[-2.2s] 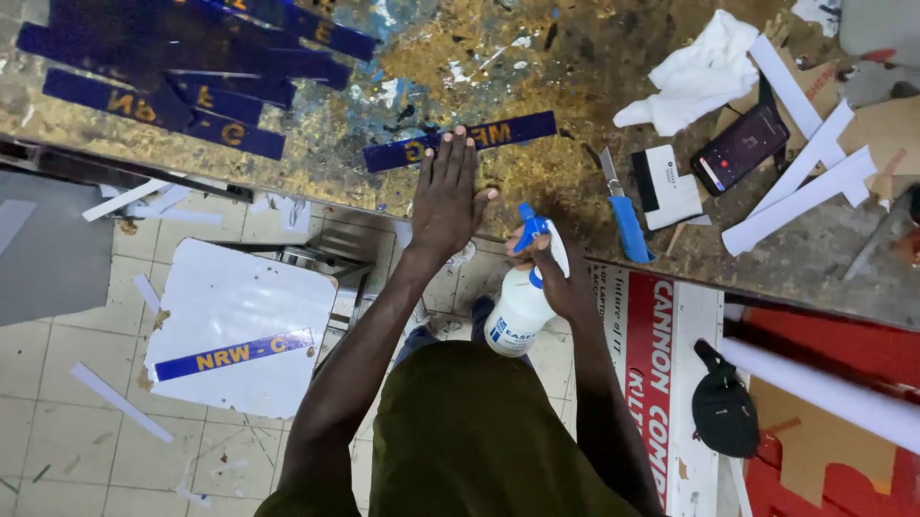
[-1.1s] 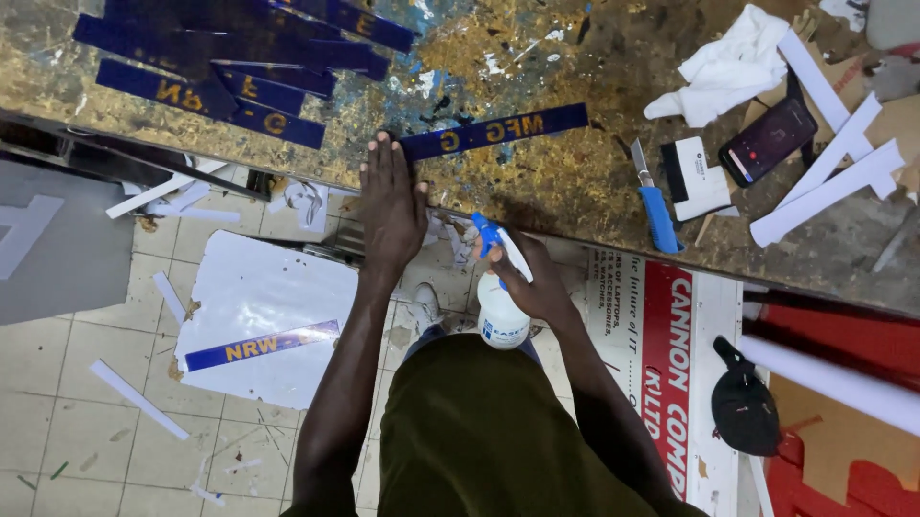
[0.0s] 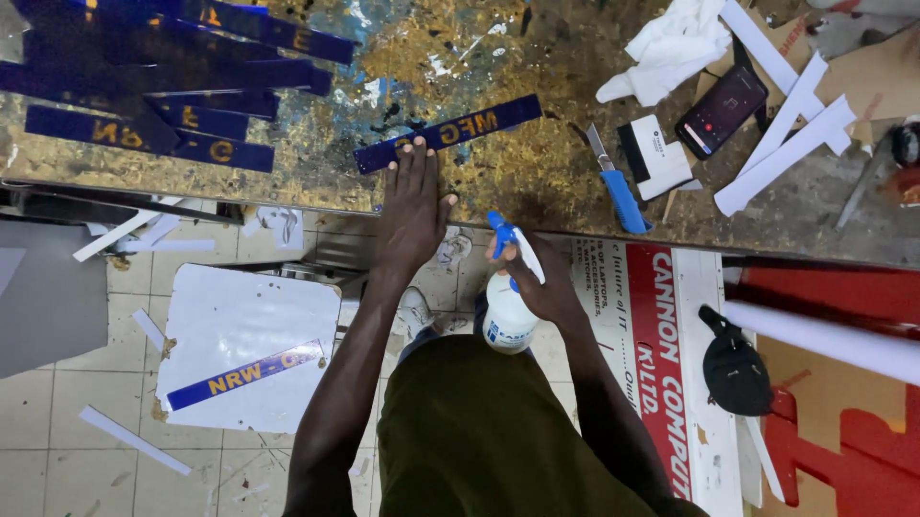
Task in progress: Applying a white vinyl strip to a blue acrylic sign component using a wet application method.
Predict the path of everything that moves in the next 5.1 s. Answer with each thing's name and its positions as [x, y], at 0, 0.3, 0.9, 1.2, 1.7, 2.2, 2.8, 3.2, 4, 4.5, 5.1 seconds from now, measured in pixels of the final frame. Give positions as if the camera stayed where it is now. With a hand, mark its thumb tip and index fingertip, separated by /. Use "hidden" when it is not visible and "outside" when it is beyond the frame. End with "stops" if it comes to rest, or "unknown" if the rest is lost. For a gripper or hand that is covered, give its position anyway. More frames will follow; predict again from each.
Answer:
white spray bottle with blue trigger: [510, 303] [516, 299] [547, 291] [562, 283] [576, 272] [551, 282] [513, 300] [502, 301] [501, 299] [537, 291] [608, 186]
left hand: [455, 191]/[432, 151] [442, 184]/[408, 148] [526, 165]/[497, 123] [553, 152]/[530, 110] [561, 154]/[547, 114] [468, 182]/[442, 144] [413, 209]/[381, 170] [412, 207]/[374, 168] [415, 207]/[363, 163] [421, 214]/[378, 169] [648, 233]/[636, 136]
right hand: [503, 251]/[490, 234] [521, 238]/[502, 236] [580, 220]/[565, 207] [599, 213]/[604, 182] [611, 196]/[589, 198] [592, 207]/[567, 211] [539, 229]/[516, 233] [505, 235]/[490, 237] [514, 226]/[497, 243] [588, 233]/[559, 229] [721, 118]/[635, 115]

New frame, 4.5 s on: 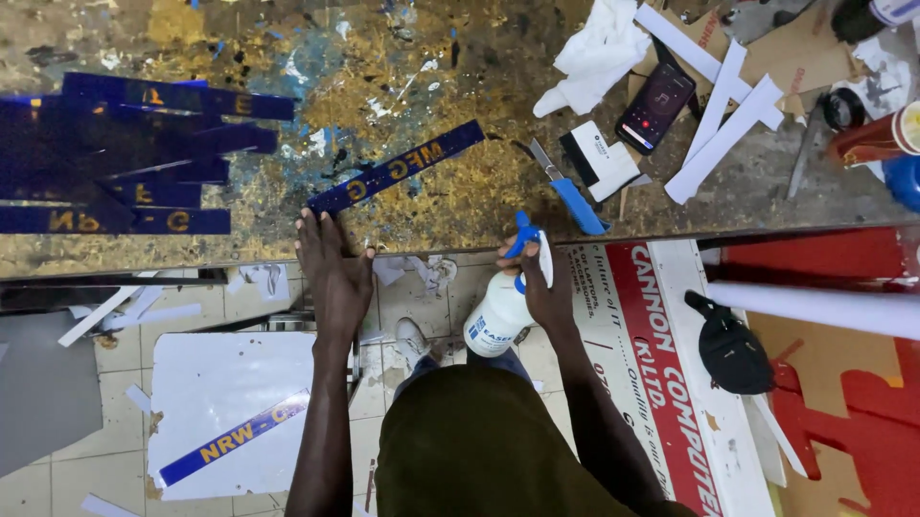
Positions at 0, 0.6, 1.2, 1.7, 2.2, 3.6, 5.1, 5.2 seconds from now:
white spray bottle with blue trigger: [500, 307] [540, 199] [521, 21] [540, 44] stops
white vinyl strip: [723, 141] [723, 141] [723, 141] [723, 141] [723, 141] [743, 120] [850, 131] [832, 162]
left hand: [374, 250]/[324, 214] [583, 237]/[555, 148] [564, 66]/outside [665, 184]/[675, 164] [702, 218]/[691, 219] [754, 122]/[759, 92] [917, 89]/[892, 63] outside/[906, 84]
right hand: [532, 244]/[507, 244] [626, 121]/[554, 128] outside [677, 145]/[637, 115] [755, 198]/[723, 167] [793, 124]/[779, 120] [855, 145]/[839, 141] [837, 165]/[821, 160]

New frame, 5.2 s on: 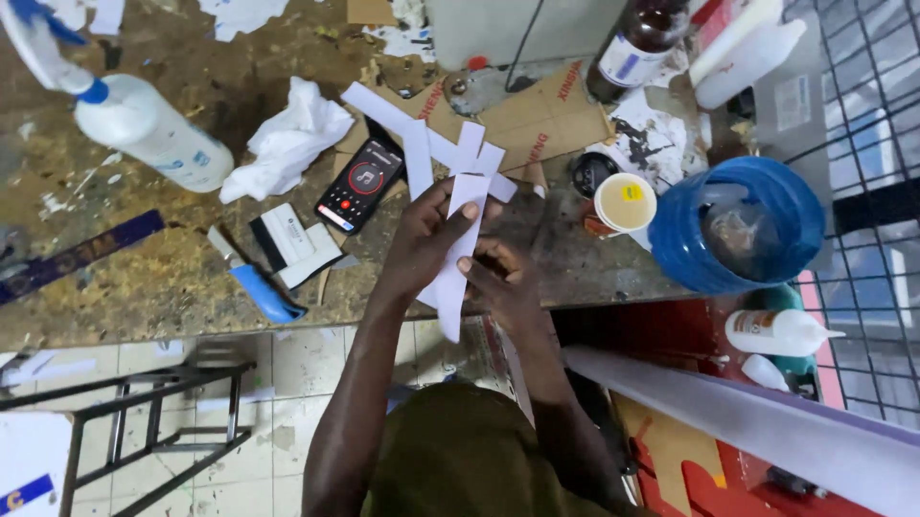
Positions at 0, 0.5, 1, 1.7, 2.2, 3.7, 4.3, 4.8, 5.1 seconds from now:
white vinyl strip: [459, 256] [243, 362] [134, 448] [191, 452] [174, 460] [204, 433] [200, 422] [144, 439] [112, 454]
left hand: [474, 204]/[480, 178] [192, 370]/[227, 386] [82, 489]/[113, 486] [153, 487]/[174, 486] [145, 484]/[163, 490] [187, 457]/[196, 469] [180, 443]/[197, 447] [114, 465]/[123, 473] [66, 486]/[25, 461]
right hand: [462, 259]/[464, 250] [251, 354]/[245, 347] [115, 463]/[108, 466] [187, 463]/[180, 468] [164, 473]/[151, 481] [204, 446]/[195, 451] [193, 434]/[182, 442] [137, 447]/[137, 452] [83, 470]/[108, 463]

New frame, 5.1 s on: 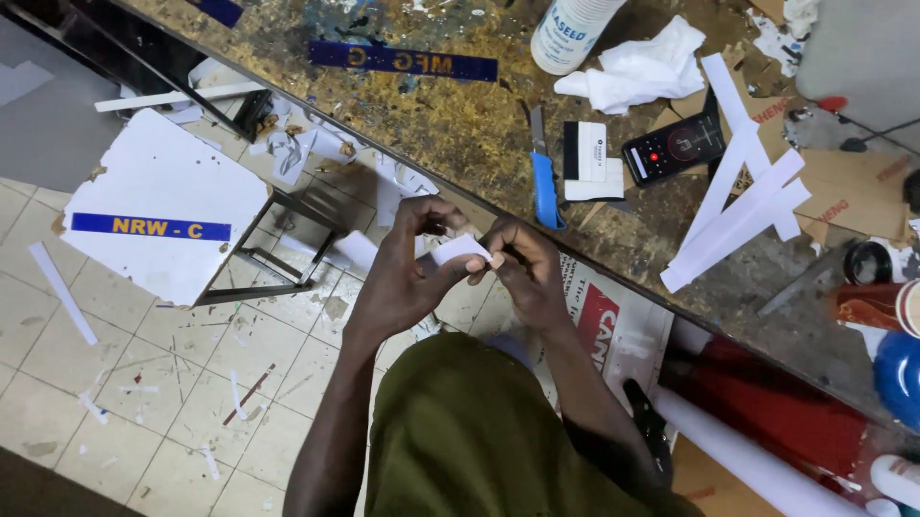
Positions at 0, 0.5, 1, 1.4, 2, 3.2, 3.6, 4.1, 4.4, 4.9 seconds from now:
white spray bottle with blue trigger: [574, 29] [574, 29] [574, 29] [574, 29] [574, 29] [574, 29] [574, 29] [574, 29] [581, 16] [615, 39]
white vinyl strip: [460, 251] [404, 249] [398, 247] [382, 228] [340, 205] [317, 218] [345, 201] [479, 131] [483, 59] [426, 32]
white backing paper strip: hidden hidden hidden [403, 236] [485, 216] [574, 229] [477, 246] hidden hidden hidden
left hand: [474, 259]/[448, 217] [408, 259]/[399, 240] [383, 241]/[395, 234] [354, 225]/[371, 236] [269, 202]/[275, 203] [225, 219]/[234, 219] [311, 190]/[319, 199] [431, 76]/[443, 96] [435, 15]/[444, 34] outside
right hand: [488, 254]/[485, 259] [419, 243]/[423, 251] [407, 241]/[409, 249] [420, 243]/[419, 251] [551, 232]/[551, 235] [650, 241]/[642, 247] [479, 255]/[474, 230] [578, 136]/[582, 113] outside outside

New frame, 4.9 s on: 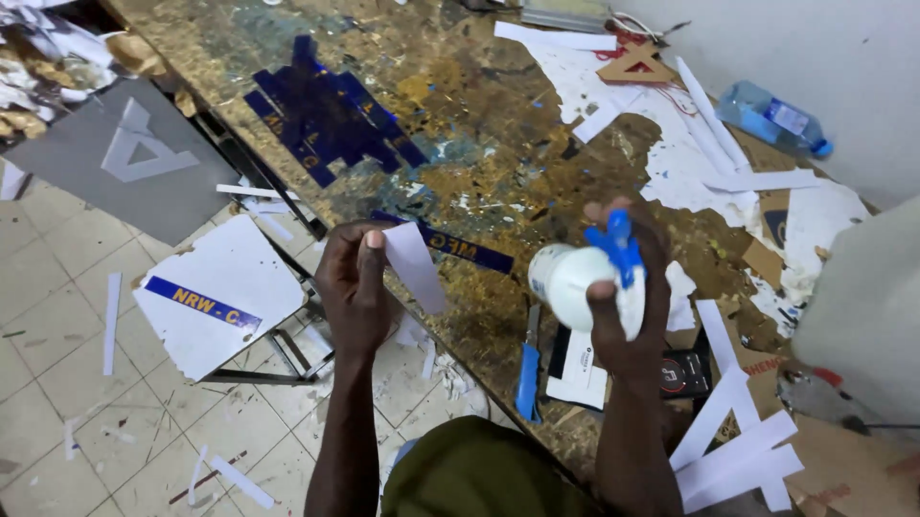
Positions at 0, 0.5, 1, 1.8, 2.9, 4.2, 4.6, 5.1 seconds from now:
white spray bottle with blue trigger: [582, 284] [352, 501] outside outside [439, 499] outside [397, 504] [470, 444]
white vinyl strip: [414, 266] [239, 365] [240, 369] [317, 367] [285, 396] [301, 393] [306, 396] [393, 370]
left hand: [373, 229]/[387, 235] [193, 336]/[217, 334] [210, 352]/[218, 354] [289, 344]/[303, 343] [275, 350]/[280, 342] [263, 363]/[280, 358] [286, 373]/[307, 372] [389, 322]/[395, 331]
right hand: [585, 275]/[607, 219] outside/[307, 453] outside/[297, 506] [412, 503]/[418, 464] [430, 472]/[425, 445] outside/[377, 496] outside/[383, 458] [566, 456]/[517, 387]

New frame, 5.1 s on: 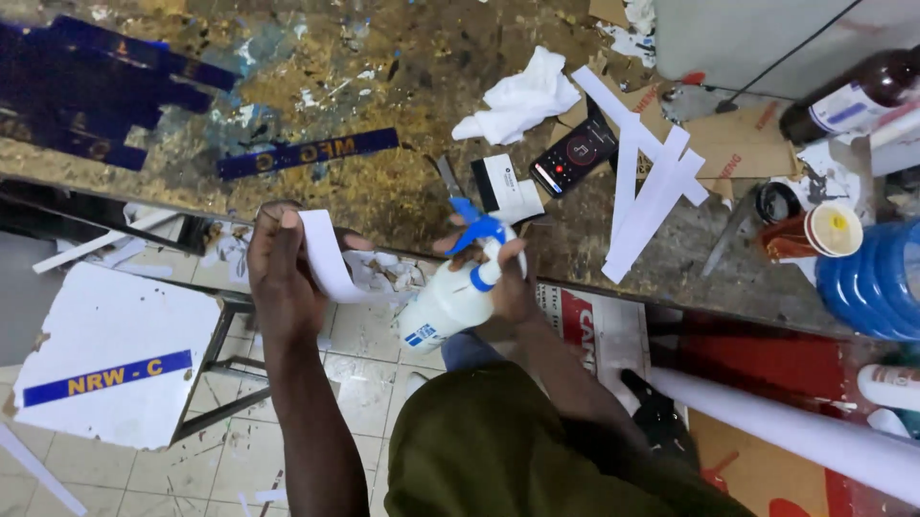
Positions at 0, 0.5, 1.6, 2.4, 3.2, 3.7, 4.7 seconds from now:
white spray bottle with blue trigger: [450, 302] [470, 21] [437, 24] stops
white vinyl strip: [329, 264] [301, 79] [30, 73] [81, 75] [210, 121] [237, 123] [252, 119]
left hand: [291, 219]/[305, 226] outside/[247, 8] outside/[7, 36] [9, 9]/[50, 17] [33, 67]/[45, 70] [113, 161]/[184, 136] [141, 135]/[143, 137]
right hand: [529, 241]/[458, 220] outside [109, 47]/[94, 37] [271, 152]/[272, 185] [338, 124]/[344, 108] [275, 59]/[289, 34] [351, 92]/[359, 87]

